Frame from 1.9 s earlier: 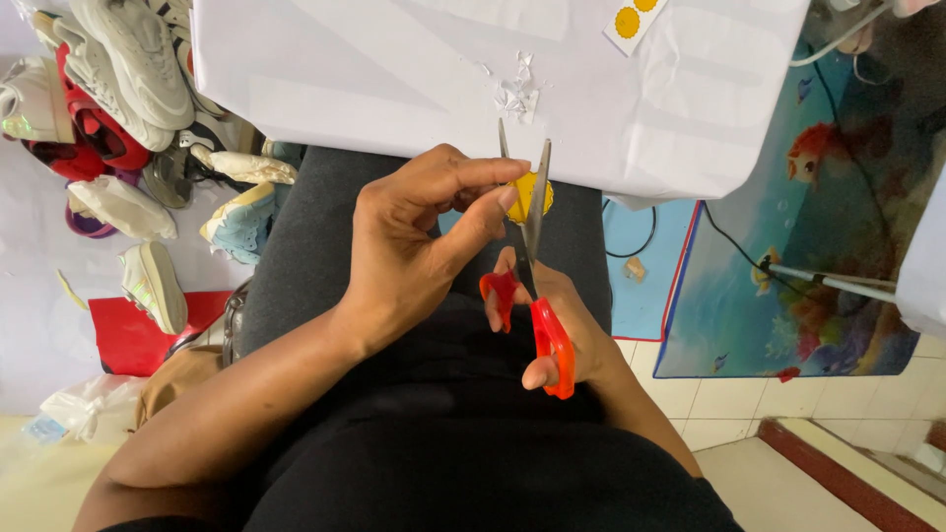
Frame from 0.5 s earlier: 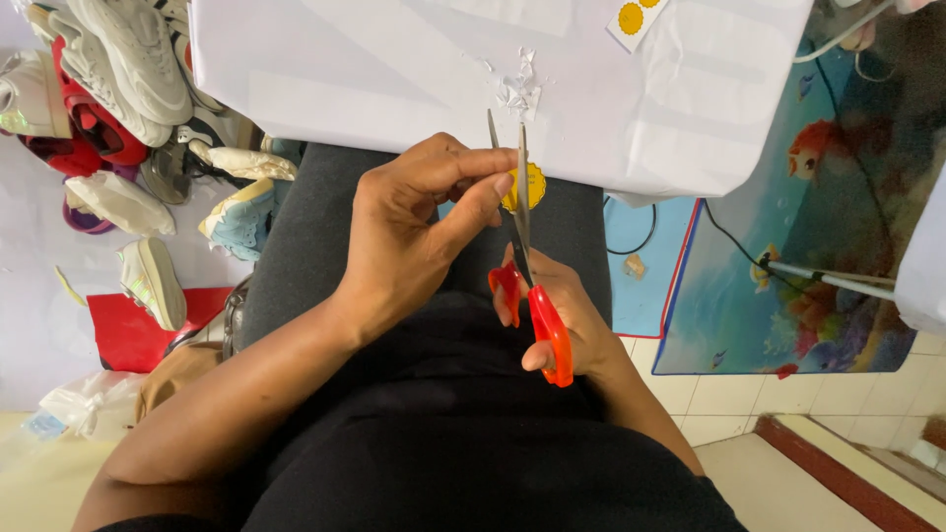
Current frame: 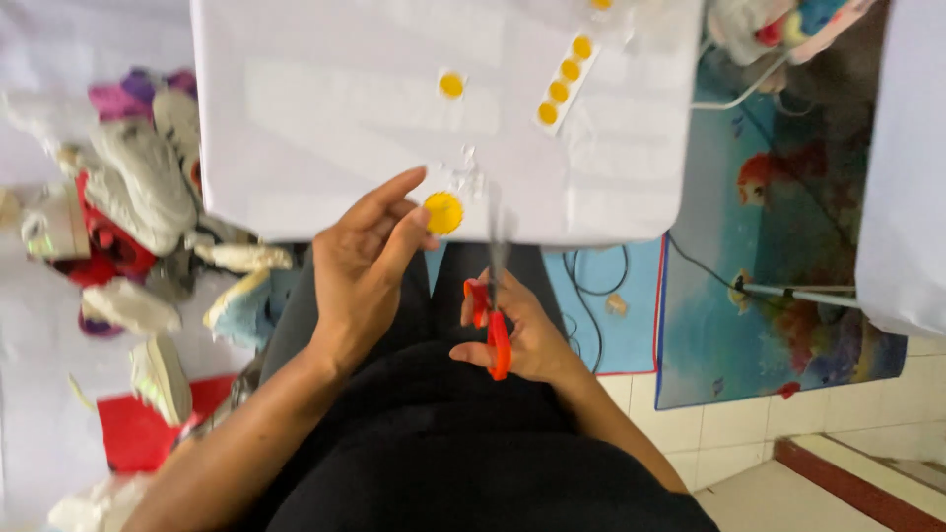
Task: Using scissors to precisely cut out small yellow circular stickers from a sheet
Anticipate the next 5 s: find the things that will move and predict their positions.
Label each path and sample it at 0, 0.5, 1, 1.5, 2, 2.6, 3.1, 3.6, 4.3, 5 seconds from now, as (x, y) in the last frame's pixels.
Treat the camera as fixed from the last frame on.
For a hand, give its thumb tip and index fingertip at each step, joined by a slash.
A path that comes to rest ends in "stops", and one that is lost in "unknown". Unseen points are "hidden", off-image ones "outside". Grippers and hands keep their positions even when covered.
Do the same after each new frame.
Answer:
red-handled scissors: (494, 287) (550, 227) (554, 198) (550, 188) (562, 199) (567, 190) (591, 160) (600, 166) (599, 150) (600, 170)
round yellow sticker: (442, 213) (463, 211) (457, 218) (455, 226) (472, 232) (480, 234) (495, 220) (498, 222) (509, 220) (467, 185)
left hand: (418, 214)/(417, 172) (446, 209)/(445, 202) (438, 221)/(436, 211) (435, 229)/(433, 219) (457, 231)/(463, 223) (470, 237)/(471, 230) (486, 221)/(489, 207) (486, 222)/(493, 210) (514, 216)/(517, 213) (462, 181)/(460, 180)
right hand: (452, 357)/(483, 332) (466, 251)/(470, 227) (481, 234)/(478, 228) (478, 239)/(480, 245) (493, 247)/(486, 246) (494, 250)/(497, 257) (503, 240)/(509, 237) (508, 243)/(509, 234) (518, 231)/(513, 229) (504, 222)/(508, 226)

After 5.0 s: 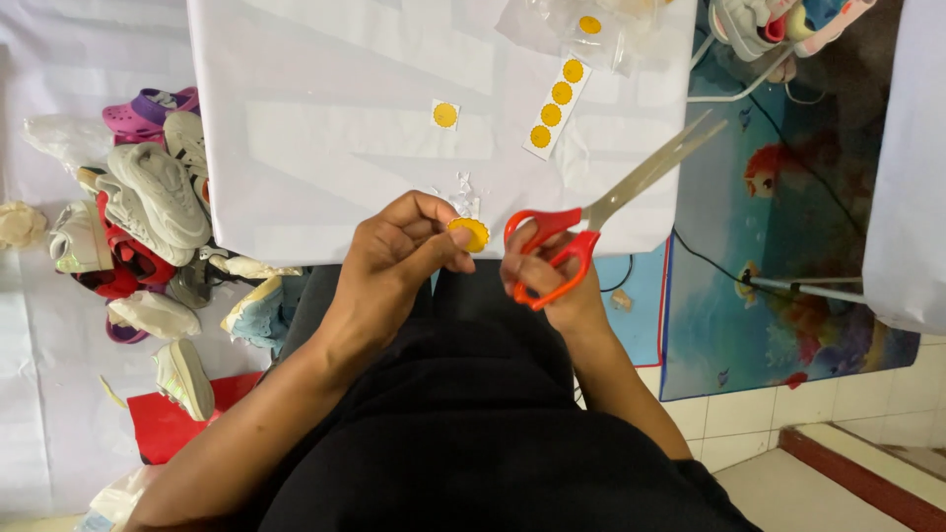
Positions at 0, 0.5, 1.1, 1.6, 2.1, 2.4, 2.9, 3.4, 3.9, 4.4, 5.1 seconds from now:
red-handled scissors: (597, 214) (506, 286) (503, 293) (499, 299) (496, 301) (497, 299) (499, 297) (495, 298) (492, 291) (494, 289) (544, 264)
round yellow sticker: (467, 235) (481, 251) (483, 258) (483, 264) (481, 266) (483, 268) (481, 267) (477, 265) (477, 257) (481, 258) (487, 273)
left hand: (462, 233)/(460, 230) (478, 252)/(469, 253) (482, 258)/(472, 259) (479, 264)/(470, 264) (485, 264)/(468, 267) (486, 271)/(474, 271) (487, 271)/(475, 271) (482, 267)/(475, 268) (479, 263)/(477, 258) (482, 264)/(485, 248) (491, 277)/(494, 255)
right hand: (503, 260)/(508, 263) (481, 374)/(477, 335) (485, 387)/(475, 342) (484, 394)/(477, 341) (484, 406)/(483, 347) (483, 405)/(483, 343) (482, 403)/(491, 343) (476, 392)/(485, 331) (505, 376)/(482, 319) (531, 385)/(476, 337) (490, 309)/(489, 298)

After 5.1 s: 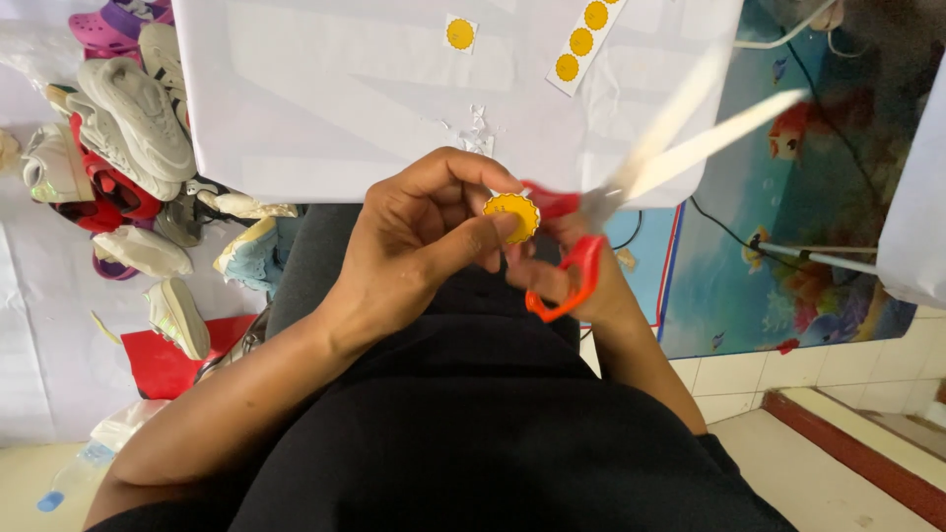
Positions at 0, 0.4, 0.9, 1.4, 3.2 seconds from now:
red-handled scissors: (600, 204) (693, 201) (569, 125) (563, 136) (563, 136)
round yellow sticker: (511, 217) (516, 230) (486, 210) (465, 194) (491, 218)
left hand: (516, 223)/(521, 196) (520, 235)/(522, 210) (488, 214)/(491, 189) (471, 196)/(468, 177) (492, 222)/(494, 190)
right hand: (506, 260)/(505, 249) (551, 242)/(543, 230) (558, 172)/(595, 186) (622, 159)/(648, 113) (549, 232)/(532, 212)

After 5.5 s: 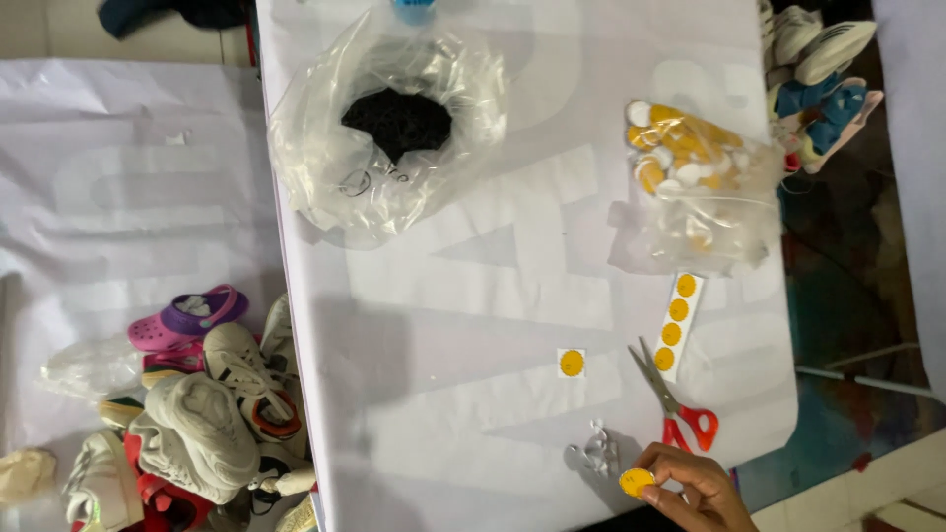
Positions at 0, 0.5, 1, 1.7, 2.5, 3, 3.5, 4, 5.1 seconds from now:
red-handled scissors: (670, 403) (670, 403) (670, 403) (682, 414) outside outside outside outside outside
round yellow sticker: (637, 482) outside outside outside outside outside outside outside outside
right hand: (639, 488)/(649, 496) outside outside (712, 497)/(735, 472) outside outside outside outside outside

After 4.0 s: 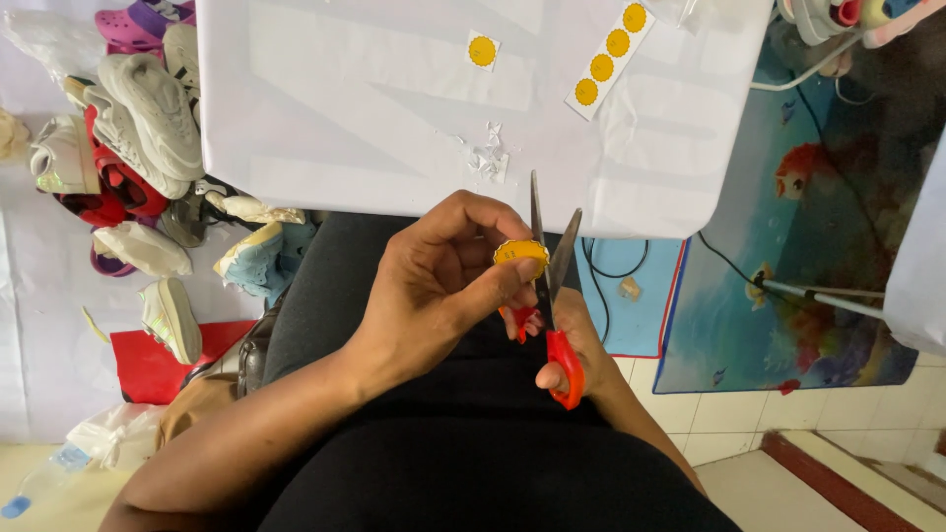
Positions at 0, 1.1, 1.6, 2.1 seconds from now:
red-handled scissors: (548, 300) (513, 292) (509, 285) (504, 279)
round yellow sticker: (522, 259) (506, 247) stops
left hand: (531, 267)/(521, 246) (519, 263)/(513, 235) (514, 260)/(508, 235) (511, 258)/(505, 234)
right hand: (540, 376)/(500, 319) (522, 379)/(500, 329) (524, 378)/(505, 324) (506, 366)/(504, 319)

